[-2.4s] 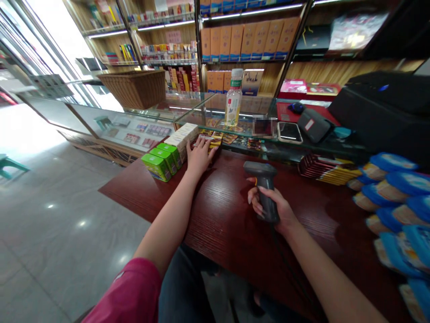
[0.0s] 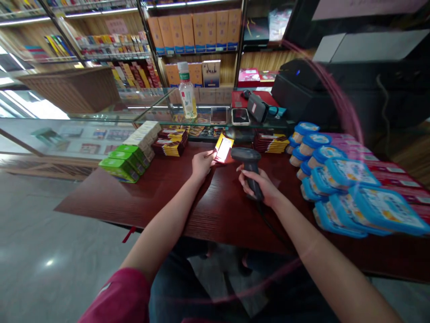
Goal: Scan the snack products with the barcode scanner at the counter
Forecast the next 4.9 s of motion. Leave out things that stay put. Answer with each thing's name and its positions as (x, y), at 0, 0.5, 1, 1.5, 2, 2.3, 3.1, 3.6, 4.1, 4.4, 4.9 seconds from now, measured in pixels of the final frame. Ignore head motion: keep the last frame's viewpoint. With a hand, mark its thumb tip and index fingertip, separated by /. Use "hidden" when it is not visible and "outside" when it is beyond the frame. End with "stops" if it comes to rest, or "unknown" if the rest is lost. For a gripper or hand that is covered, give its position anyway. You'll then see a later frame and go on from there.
black handheld barcode scanner: (250, 165) (251, 165) (247, 165) (247, 164) (269, 153) (299, 147) (257, 156) (231, 161) (232, 160) stops
maroon and yellow snack packet: (223, 148) (182, 133) (172, 132) (176, 132) (172, 130) (172, 130) (172, 130) (172, 130) (172, 130) hidden hidden
maroon and yellow snack packet: hidden hidden hidden hidden hidden (272, 137) (266, 139) (204, 143) (203, 137) (173, 132) (174, 132)
left hand: (216, 153)/(218, 151) (167, 142)/(172, 135) (173, 142)/(170, 133) (180, 142)/(172, 132) (194, 143)/(185, 128) (244, 157)/(251, 141) (249, 145)/(255, 140) (198, 147)/(199, 146) (194, 145)/(197, 139) (170, 138)/(176, 132) (173, 142)/(174, 130)
right hand: (242, 171)/(238, 170) (244, 170)/(238, 168) (240, 171)/(237, 170) (239, 169)/(237, 168) (255, 161)/(259, 154) (274, 153)/(283, 148) unknown

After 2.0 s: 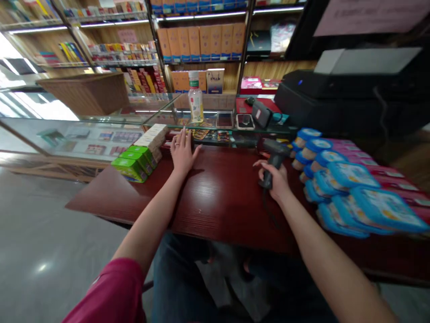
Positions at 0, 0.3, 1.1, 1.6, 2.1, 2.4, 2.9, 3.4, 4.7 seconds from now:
black handheld barcode scanner: (275, 156) (303, 151) (264, 158) (238, 163) (240, 162) (243, 161) (242, 161) (244, 160) (287, 148)
maroon and yellow snack packet: hidden (278, 141) (272, 143) (212, 145) (211, 140) (182, 134) (183, 135) (181, 133) (180, 132)
left hand: (202, 146)/(193, 131) (250, 159)/(257, 145) (255, 149)/(260, 144) (205, 150)/(206, 149) (202, 147)/(205, 142) (179, 140)/(185, 135) (181, 144)/(182, 133) (191, 145)/(185, 134) (251, 149)/(256, 142)
right hand: (262, 163)/(265, 157) (279, 156)/(288, 152) unknown

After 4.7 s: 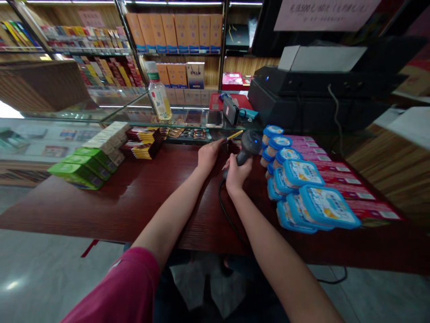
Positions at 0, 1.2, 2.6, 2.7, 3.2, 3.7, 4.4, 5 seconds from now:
black handheld barcode scanner: (249, 146) (192, 164) (201, 157) (206, 155) (210, 153) (247, 154) (253, 146) (189, 158)
maroon and yellow snack packet: (233, 136) (182, 144) (142, 132) stops
maroon and yellow snack packet: hidden hidden hidden hidden hidden hidden (233, 137) (180, 145)
left hand: (219, 147)/(224, 140) (178, 155)/(178, 148) (144, 143)/(141, 133) (146, 144)/(141, 131) (151, 140)/(144, 130) (197, 151)/(199, 141) (222, 145)/(226, 141) (175, 153)/(177, 151)
right hand: (231, 153)/(240, 148) (188, 180)/(189, 171) (195, 164)/(201, 165) (199, 161)/(206, 163) (205, 162)/(208, 160) (242, 158)/(244, 158) (244, 156)/(253, 149) (192, 165)/(188, 164)

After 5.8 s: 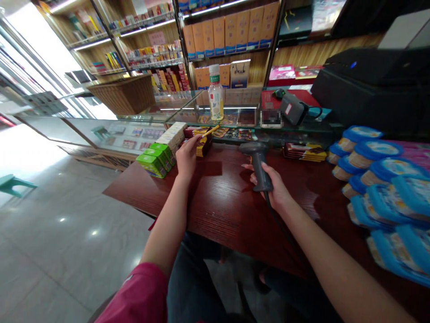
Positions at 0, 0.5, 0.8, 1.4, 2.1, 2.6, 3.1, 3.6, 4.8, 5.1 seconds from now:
black handheld barcode scanner: (258, 158) (255, 159) (256, 158) (260, 157) (336, 163) (326, 158) (301, 163) (303, 163) (233, 155) (231, 157)
maroon and yellow snack packet: (209, 133) (192, 142) (191, 144) (191, 142) (192, 141) (192, 141) (192, 141) (192, 141) hidden hidden
maroon and yellow snack packet: hidden hidden hidden hidden hidden (288, 143) (265, 146) (252, 140) (191, 142) (189, 141)
left hand: (198, 143)/(202, 136) (185, 152)/(190, 141) (198, 154)/(201, 145) (196, 156)/(197, 143) (283, 164)/(295, 151) (275, 150)/(279, 146) (255, 151)/(258, 150) (240, 147)/(243, 143) (199, 155)/(203, 144) (196, 155)/(199, 143)
right hand: (261, 162)/(252, 165) (258, 163)/(251, 166) (259, 163)/(250, 167) (264, 162)/(255, 166) (314, 172)/(324, 167) (309, 171)/(313, 164) (295, 177)/(293, 172) (298, 177)/(293, 173) (232, 163)/(229, 163) (230, 162)/(228, 164)

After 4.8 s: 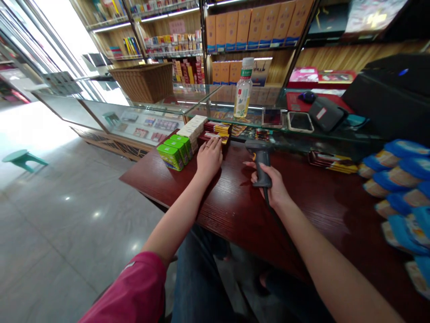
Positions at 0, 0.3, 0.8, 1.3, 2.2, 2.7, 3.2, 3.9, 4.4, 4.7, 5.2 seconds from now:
black handheld barcode scanner: (261, 155) (259, 157) (310, 158) (370, 167) (311, 175) (314, 175) (259, 163) (266, 162) (315, 158) (365, 175) (371, 173)
maroon and yellow snack packet: hidden hidden hidden (330, 158) (269, 152) (259, 140) (216, 136) (212, 134) stops
left hand: (220, 152)/(224, 140) (216, 151)/(220, 139) (247, 162)/(253, 150) (318, 163)/(330, 154) (266, 161)/(266, 160) (245, 149)/(249, 144) (204, 143)/(209, 134) (216, 153)/(220, 137) (225, 156)/(231, 136) (285, 174)/(297, 158) (320, 164)/(328, 161)
right hand: (259, 164)/(254, 164) (258, 163)/(253, 165) (299, 170)/(300, 161) (351, 176)/(358, 162) (320, 197)/(302, 182) (320, 194)/(303, 181) (265, 176)/(253, 170) (272, 173)/(258, 169) (313, 170)/(302, 160) (362, 185)/(346, 172) (369, 181)/(350, 169)

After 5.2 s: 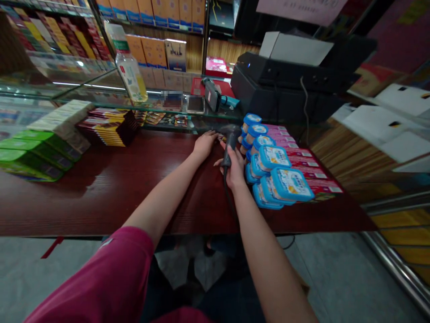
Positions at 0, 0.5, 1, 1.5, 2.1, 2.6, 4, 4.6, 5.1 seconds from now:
black handheld barcode scanner: (231, 140) (212, 143) (195, 151) (195, 152) (159, 146) (134, 138) (224, 132) (183, 147) (187, 148)
maroon and yellow snack packet: (220, 136) (183, 140) (178, 139) (138, 116) (102, 124) (98, 122) stops
maroon and yellow snack packet: hidden hidden hidden hidden hidden hidden (212, 135) (165, 139) (152, 125)
left hand: (216, 140)/(221, 136) (175, 143)/(178, 139) (170, 147)/(172, 142) (119, 130)/(123, 121) (83, 141)/(91, 124) (103, 146)/(105, 126) (209, 136)/(214, 134) (161, 146)/(162, 143) (138, 136)/(142, 130)
right hand: (228, 146)/(224, 140) (216, 155)/(204, 147) (200, 168)/(189, 157) (201, 165)/(189, 158) (166, 155)/(156, 152) (138, 151)/(134, 146) (218, 142)/(223, 133) (195, 162)/(182, 155) (197, 160)/(186, 155)

